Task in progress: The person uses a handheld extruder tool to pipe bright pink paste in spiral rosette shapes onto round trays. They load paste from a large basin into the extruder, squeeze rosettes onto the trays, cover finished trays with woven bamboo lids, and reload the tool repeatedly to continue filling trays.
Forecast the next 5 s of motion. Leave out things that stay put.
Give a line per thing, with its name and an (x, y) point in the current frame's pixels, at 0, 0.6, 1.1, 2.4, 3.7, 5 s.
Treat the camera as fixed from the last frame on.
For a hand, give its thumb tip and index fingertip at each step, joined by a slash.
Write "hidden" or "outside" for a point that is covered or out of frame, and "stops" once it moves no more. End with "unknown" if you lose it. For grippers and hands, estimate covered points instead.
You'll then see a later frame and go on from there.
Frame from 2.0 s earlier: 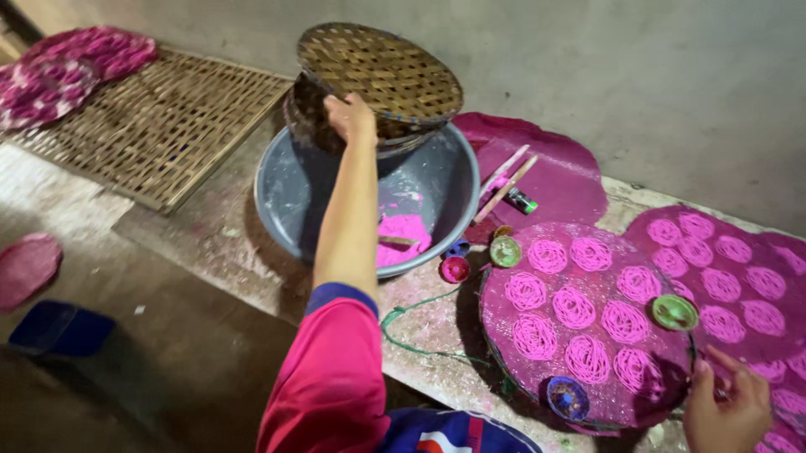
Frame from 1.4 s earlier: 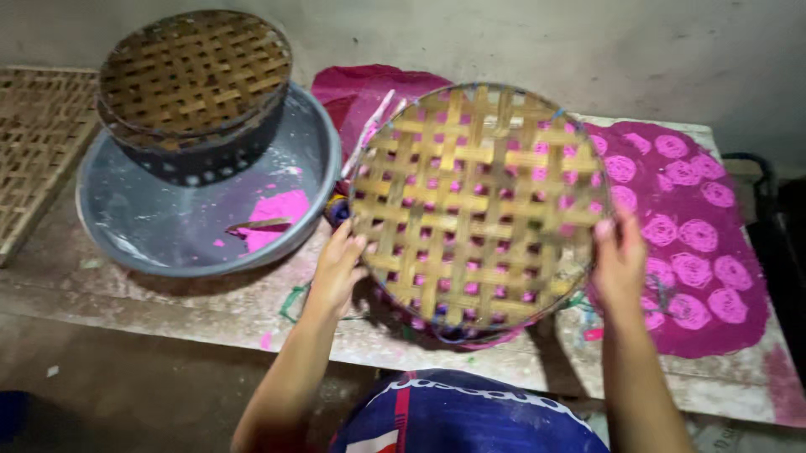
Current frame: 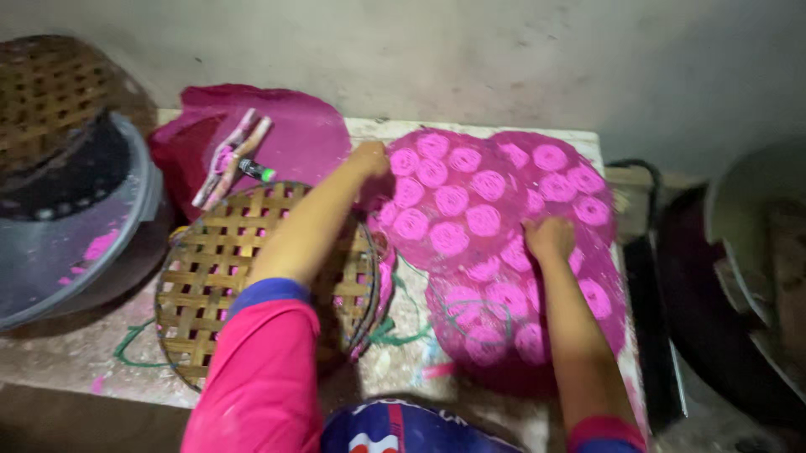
pink mesh sheet with rosettes: (447, 201) (445, 205) (473, 188) (275, 277) stops
small blue cup: (115, 259) (115, 259) (115, 259) (115, 259) (152, 344) (287, 372)
small red cup: hidden hidden hidden (224, 260) (235, 295) (235, 295)
left hand: (394, 160)/(387, 155) (391, 180)/(378, 174) (424, 113)/(414, 124) (209, 274)/(203, 256) (169, 335)/(159, 302) (227, 300)/(192, 274)
right hand: (521, 217)/(538, 223) (523, 226)/(530, 226) (574, 183)/(573, 182) (472, 241)/(479, 241) (178, 330)/(170, 316) (264, 197)/(260, 189)

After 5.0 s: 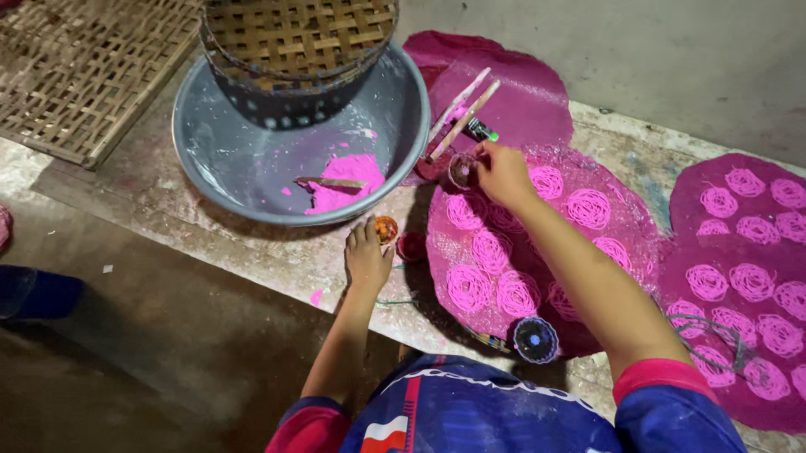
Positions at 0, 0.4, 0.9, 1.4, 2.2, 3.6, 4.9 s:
round woven bamboo tray: (300, 28) (300, 28) (300, 28) (300, 28) (303, 11) (570, 183) (539, 251)
pink mesh sheet with rosettes: (740, 327) (740, 327) (740, 327) (740, 327) (740, 327) (740, 327) (723, 336)
small orange cup: (384, 229) (384, 229) (394, 229) (635, 209) (638, 219) hidden (641, 216)
left hand: (392, 250)/(371, 218) (392, 257)/(381, 218) (397, 249)/(375, 217) (303, 119)/(272, 106) (291, 47)/(270, 51) (422, 184)/(421, 146) (747, 253)/(734, 237)
right hand: (477, 162)/(474, 153) (446, 202)/(443, 191) (468, 243)/(456, 223) (636, 235)/(635, 227) (643, 249)/(632, 231) (746, 243)/(762, 214) outside

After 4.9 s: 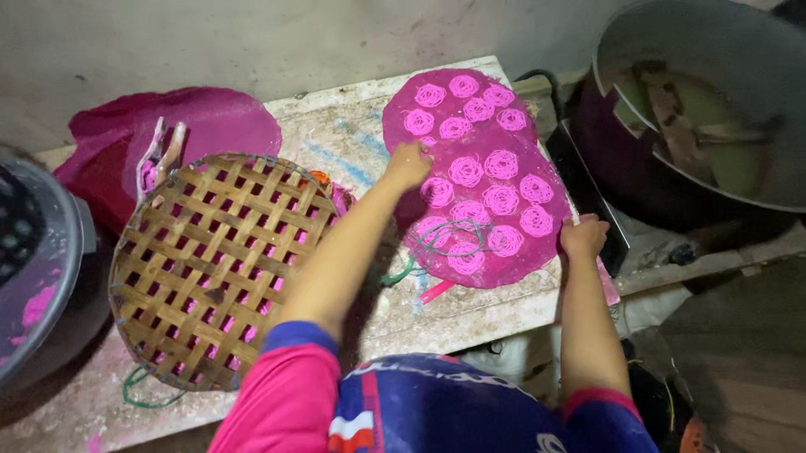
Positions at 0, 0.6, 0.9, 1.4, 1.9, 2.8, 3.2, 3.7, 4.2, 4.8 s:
pink mesh sheet with rosettes: (485, 216) (487, 211) (488, 203) (398, 194) (217, 176) (245, 253) (260, 251) stops
small yellow cup: hidden hidden hidden hidden hidden hidden hidden hidden (181, 301) (109, 373)
left hand: (438, 152)/(430, 144) (414, 186)/(406, 184) (432, 171)/(419, 168) unknown
right hand: (563, 211)/(584, 210) (552, 205)/(563, 203) (555, 179)/(564, 179) unknown

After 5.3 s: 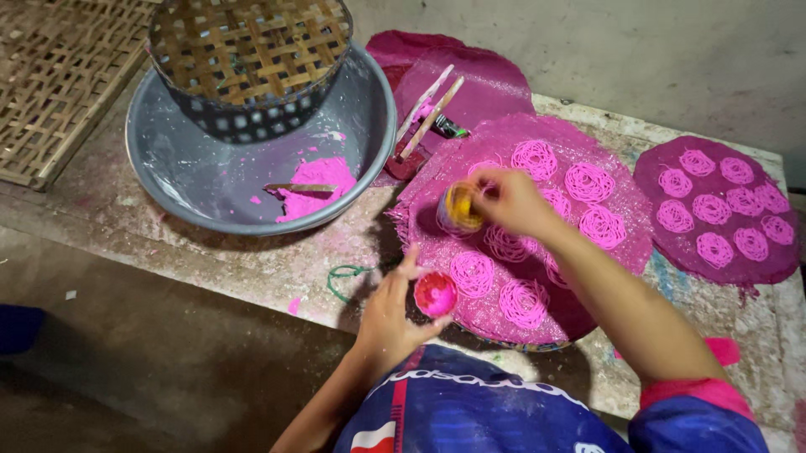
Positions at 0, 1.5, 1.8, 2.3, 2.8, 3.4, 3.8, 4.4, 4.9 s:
round woven bamboo tray: (249, 45) (249, 45) (276, 24) (555, 219) (518, 207) (442, 154) (486, 182) (533, 242) (538, 221)
small yellow cup: (462, 208) (631, 205) (631, 205) hidden hidden (647, 242) (638, 262) (652, 254) (664, 247)
left hand: (450, 319)/(414, 245) (207, 75)/(215, 74) (246, 67)/(244, 63) (420, 203)/(427, 175) (386, 194)/(387, 174) (309, 195)/(318, 188) (350, 194)/(363, 188) (403, 229)/(403, 203) (394, 253)/(422, 248)
right hand: (467, 195)/(464, 193) (666, 205)/(682, 187) (675, 219)/(680, 213) (679, 289)/(711, 260) (667, 257)/(672, 238) (668, 237)/(669, 233) (671, 258)/(670, 236) (645, 309)/(663, 286) (612, 346)/(579, 333)

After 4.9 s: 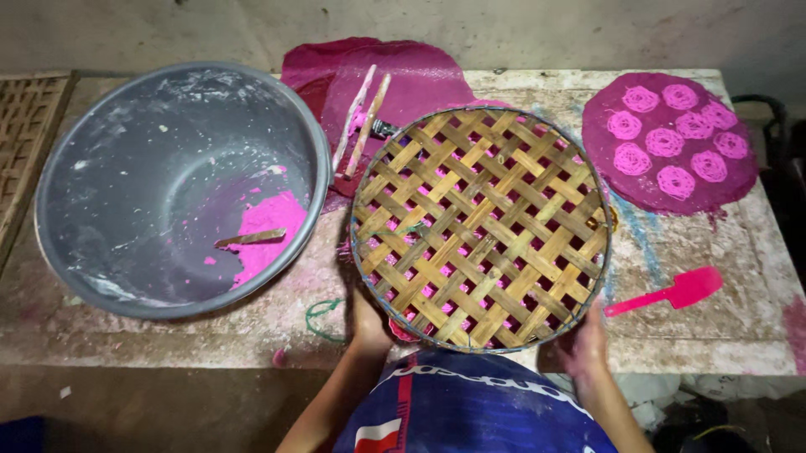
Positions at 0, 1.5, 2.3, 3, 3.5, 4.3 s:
pink mesh sheet with rosettes: (667, 141) (680, 141) (702, 267) (723, 228) (470, 155) (473, 183)
green string sling: (325, 320) (325, 320) (325, 320) (325, 320) (325, 320) (348, 316)
left hand: (358, 271)/(387, 256) (381, 344)/(362, 324) (627, 198)/(615, 188) (660, 122)/(658, 101) (374, 129)/(365, 112) (315, 270)/(308, 268)
right hand: (596, 295)/(564, 290) (651, 184)/(654, 190) (749, 327)/(754, 324) outside (602, 100)/(604, 94) (621, 175)/(618, 186)

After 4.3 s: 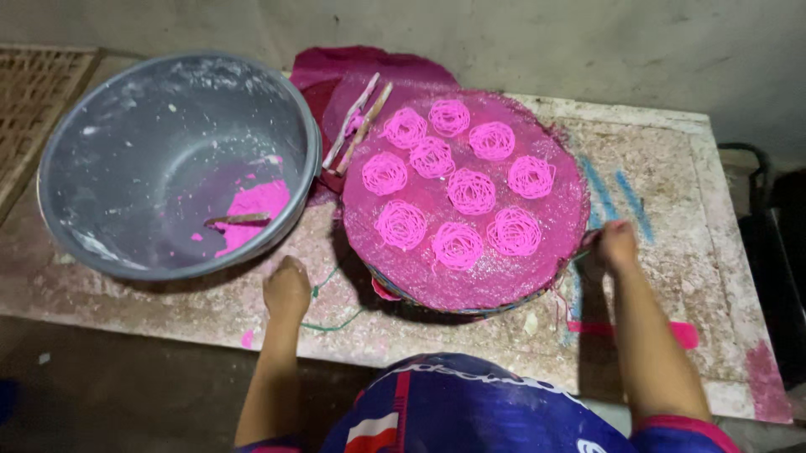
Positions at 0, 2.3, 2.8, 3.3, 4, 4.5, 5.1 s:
pink mesh sheet with rosettes: (466, 198) outside outside outside outside stops
small red cup: (384, 289) (666, 305) outside outside outside outside hidden
green string sling: (325, 308) (726, 92) outside outside outside outside outside
left hand: (302, 263)/(296, 260) outside unknown

